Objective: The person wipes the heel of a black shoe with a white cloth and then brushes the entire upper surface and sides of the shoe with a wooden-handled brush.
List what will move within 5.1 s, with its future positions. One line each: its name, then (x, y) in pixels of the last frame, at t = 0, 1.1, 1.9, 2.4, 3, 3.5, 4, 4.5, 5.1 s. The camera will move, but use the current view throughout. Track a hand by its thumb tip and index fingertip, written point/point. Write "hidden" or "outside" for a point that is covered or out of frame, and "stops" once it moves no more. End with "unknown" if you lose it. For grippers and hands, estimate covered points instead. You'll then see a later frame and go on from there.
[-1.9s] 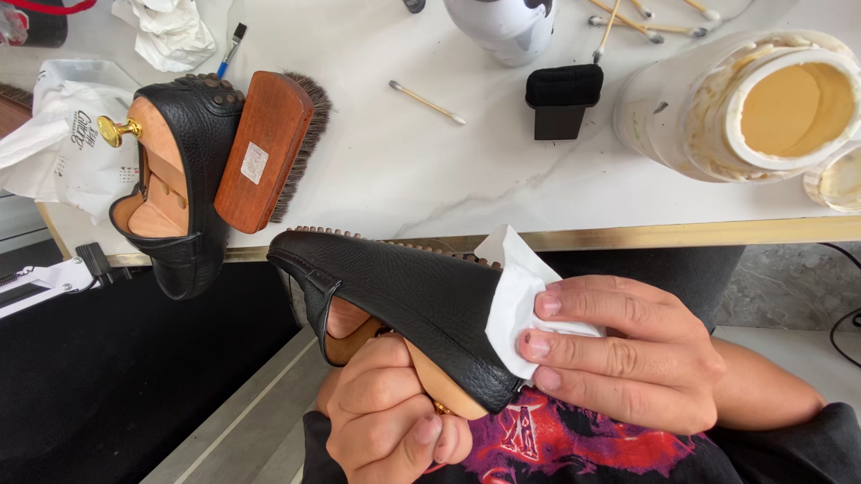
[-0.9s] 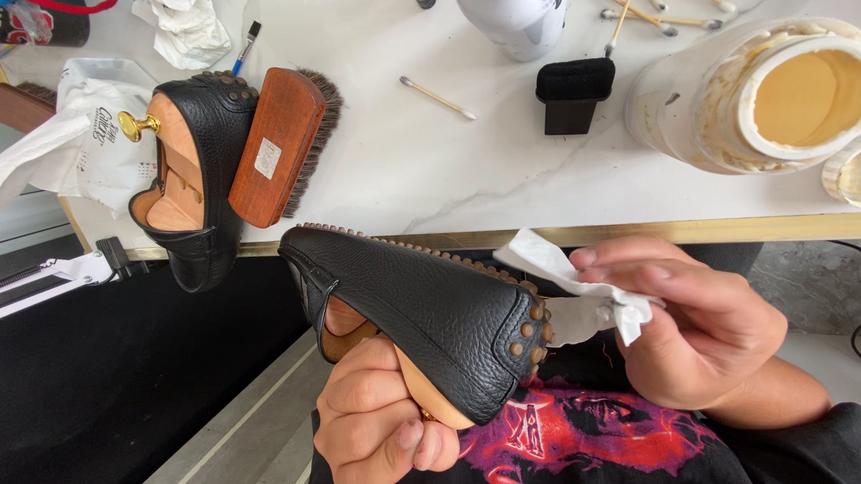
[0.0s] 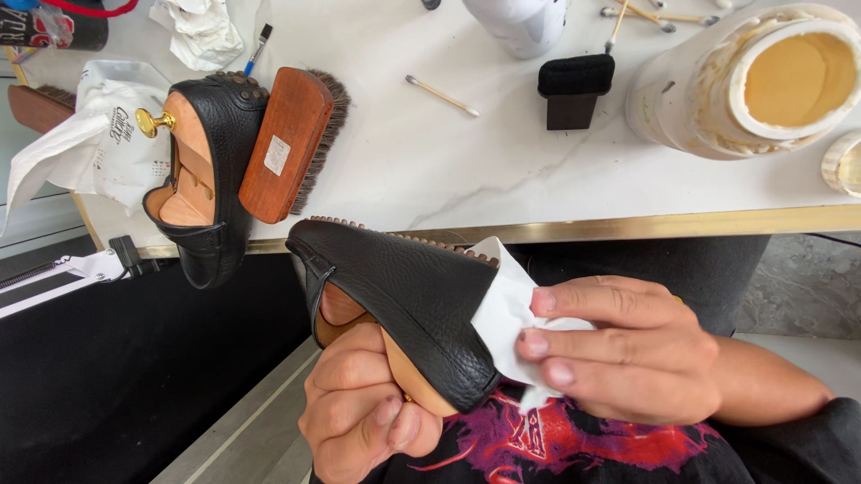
black leather loafer with shoe tree: (401, 304) (407, 317) (395, 324) (391, 327) (391, 325) (394, 324) (394, 321) (398, 325) (405, 325)
white wiping cloth: (517, 317) (589, 330) (572, 346) (555, 358) (561, 364) (552, 377) (548, 390) (569, 366) (545, 360)
left hand: (410, 411)/(396, 409) (369, 407)/(358, 396) (319, 434)/(302, 414) (318, 438)/(304, 415) (343, 428)/(330, 413) (331, 428)/(317, 409) (335, 426)/(319, 410) (368, 429)/(354, 415) (376, 411)/(363, 399)
right hand: (552, 368)/(556, 355) (635, 312)/(630, 306) (563, 344)/(573, 323) (539, 345)/(537, 343) (520, 345)/(523, 339) (516, 354)/(527, 349) (531, 363)/(522, 351) (530, 347)/(532, 341) (547, 363)/(538, 370)

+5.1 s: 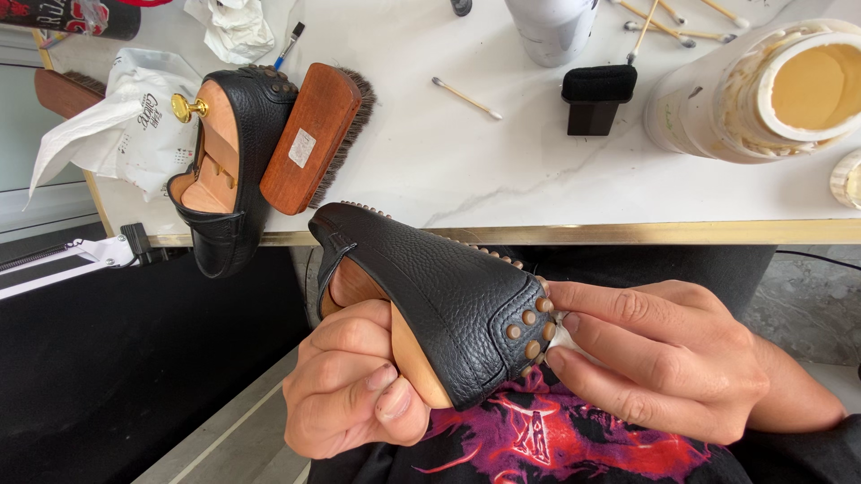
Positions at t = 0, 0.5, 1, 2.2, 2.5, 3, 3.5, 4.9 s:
black leather loafer with shoe tree: (430, 301) (427, 300) (423, 299) (446, 283) (460, 281) (460, 280) (459, 279) (433, 307)
white wiping cloth: (565, 342) (583, 342) (604, 358) (581, 318) (637, 315) (609, 312) (610, 302) (558, 363)
left hand: (400, 381)/(387, 370) (380, 396)/(373, 374) (385, 393)/(373, 375) (485, 378)/(466, 379) (524, 378)/(499, 383) (494, 379)/(474, 374) (474, 372)/(459, 371) (392, 413)/(376, 390)
right hand: (565, 346)/(559, 349) (571, 364)/(570, 339) (571, 337)/(592, 329) (589, 296)/(594, 283) (598, 285)/(602, 279) (585, 291)/(589, 284) (575, 296)/(590, 277) (557, 384)/(601, 362)

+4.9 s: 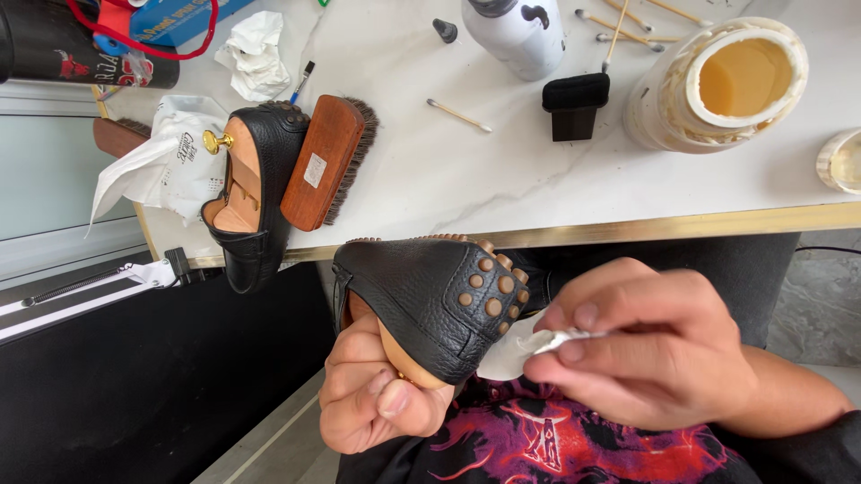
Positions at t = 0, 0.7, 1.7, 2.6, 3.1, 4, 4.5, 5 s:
black leather loafer with shoe tree: (424, 301) (424, 300) (421, 297) (417, 327) (423, 333) (413, 344) (418, 334) (419, 338)
white wiping cloth: (533, 347) (533, 328) (536, 335) (549, 318) (573, 348) (555, 374) (541, 377) (591, 344)
left hand: (387, 394)/(374, 375) (409, 379)/(392, 371) (407, 382)/(397, 369) (375, 430)/(369, 416) (369, 425)/(365, 410) (371, 421)/(365, 409) (406, 408)/(392, 405) (390, 421)/(379, 418)
right hand: (535, 367)/(568, 343) (532, 316)/(547, 320) (504, 323)/(520, 314) (525, 385)/(537, 378) (601, 333)/(589, 326) (525, 354)/(524, 358) (532, 379)/(519, 351) (567, 313)/(584, 300)

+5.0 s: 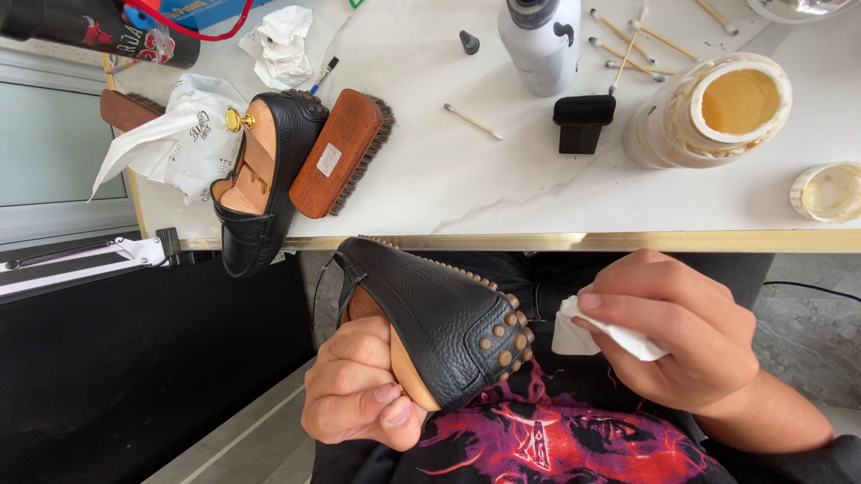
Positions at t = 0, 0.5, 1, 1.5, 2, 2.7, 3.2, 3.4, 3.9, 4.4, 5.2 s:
black leather loafer with shoe tree: (430, 317) (432, 321) (433, 315) (426, 314) (433, 307) (431, 300) (426, 293) (427, 289) (434, 285) stops
white wiping cloth: (597, 331) (556, 314) (544, 308) (528, 286) (514, 298) (500, 273) (508, 255) (511, 248) (518, 255) (530, 240) (516, 250)
left hand: (398, 395)/(386, 392) (415, 411)/(401, 408) (433, 389)/(416, 389) (395, 380)/(382, 379) (402, 365)/(387, 360) (419, 338)/(406, 338) (432, 324)/(418, 328) (443, 318)/(429, 321) (454, 322)/(444, 322) (473, 317)/(461, 316) (450, 331)/(444, 328)
right hand: (574, 303)/(594, 287) (547, 320)/(561, 300) (538, 338)/(529, 308) (552, 312)/(537, 293) (523, 319)/(517, 309) (509, 321)/(501, 302) (505, 307)/(511, 296) (508, 289)/(509, 281) (532, 291)/(528, 282) (531, 287)/(530, 277) (538, 300)/(529, 280)

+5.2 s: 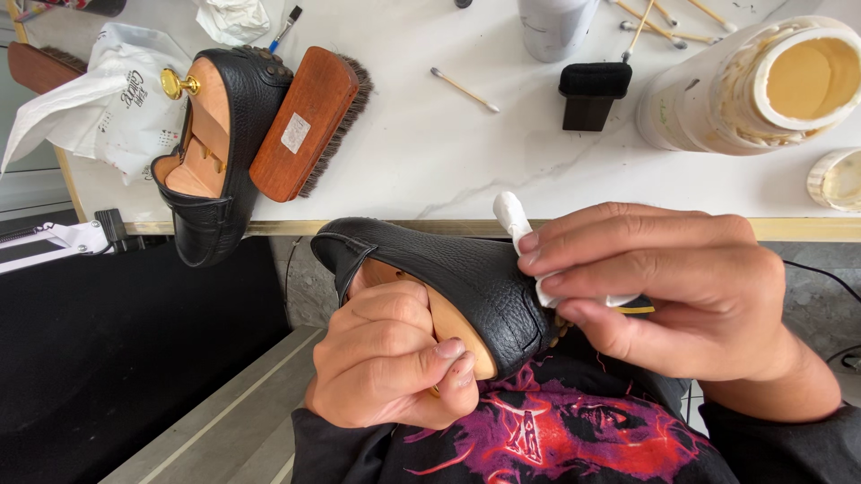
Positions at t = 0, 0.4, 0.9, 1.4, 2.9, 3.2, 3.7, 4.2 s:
black leather loafer with shoe tree: (441, 285) (447, 285) (431, 304) (268, 366) (428, 353) (448, 338) (446, 326) (485, 328)
white wiping cloth: (525, 239) (517, 239) (699, 251) outside stops
wooden-handled shoe brush: (308, 124) (308, 124) (308, 124) (308, 124) (507, 327) (565, 312) (555, 334) (507, 393)
left hand: (462, 341)/(458, 341) (467, 339)/(459, 343) (362, 330)/(345, 327) (119, 416)/(99, 405) (414, 299)/(407, 302) (422, 288)/(428, 268) (491, 349)/(407, 290) (501, 323)/(472, 302)
right hand: (566, 306)/(557, 284) (542, 296)/(539, 285) (743, 310)/(766, 277) (676, 274)/(708, 280) (521, 330)/(520, 307) (557, 368)/(556, 277) (557, 384)/(540, 301) (468, 464)/(470, 390)

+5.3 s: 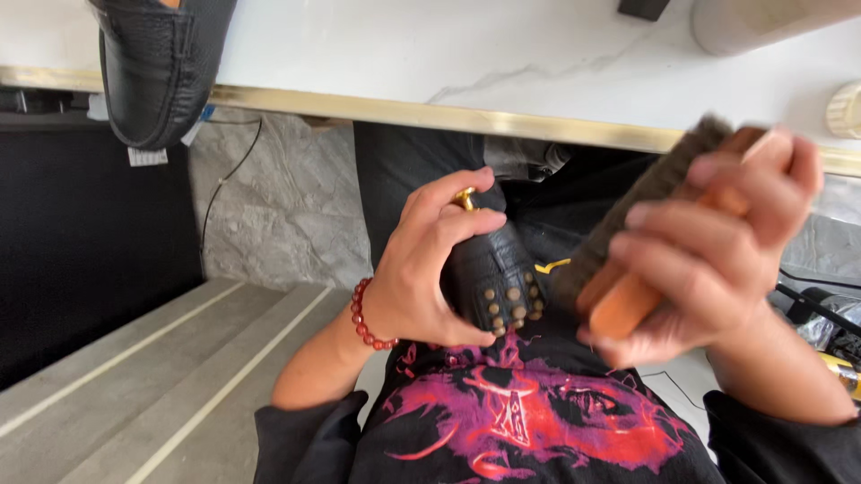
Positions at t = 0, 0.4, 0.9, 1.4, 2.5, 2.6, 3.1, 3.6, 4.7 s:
black leather loafer with shoe tree: (491, 269) (494, 268) (505, 287) (513, 284) (517, 272) (519, 272) (526, 276) (513, 282) (488, 281)
wooden-handled shoe brush: (670, 231) (660, 227) (642, 198) (656, 180) (596, 303) (596, 303) (604, 310) (618, 249) (570, 303)
left hand: (503, 319)/(495, 214) (505, 321)/(498, 214) (521, 332)/(525, 229) (517, 332)/(522, 227) (547, 309)/(520, 209) (549, 310)/(526, 212) (542, 315)/(532, 217) (525, 328)/(531, 235) (501, 330)/(521, 229)
right hand: (587, 327)/(618, 243) (584, 332)/(612, 246) (575, 317)/(575, 245) (575, 258)/(618, 173) (559, 392)/(540, 327) (558, 395)/(543, 327) (573, 402)/(562, 330) (549, 326)/(570, 247) (544, 369)/(543, 363)

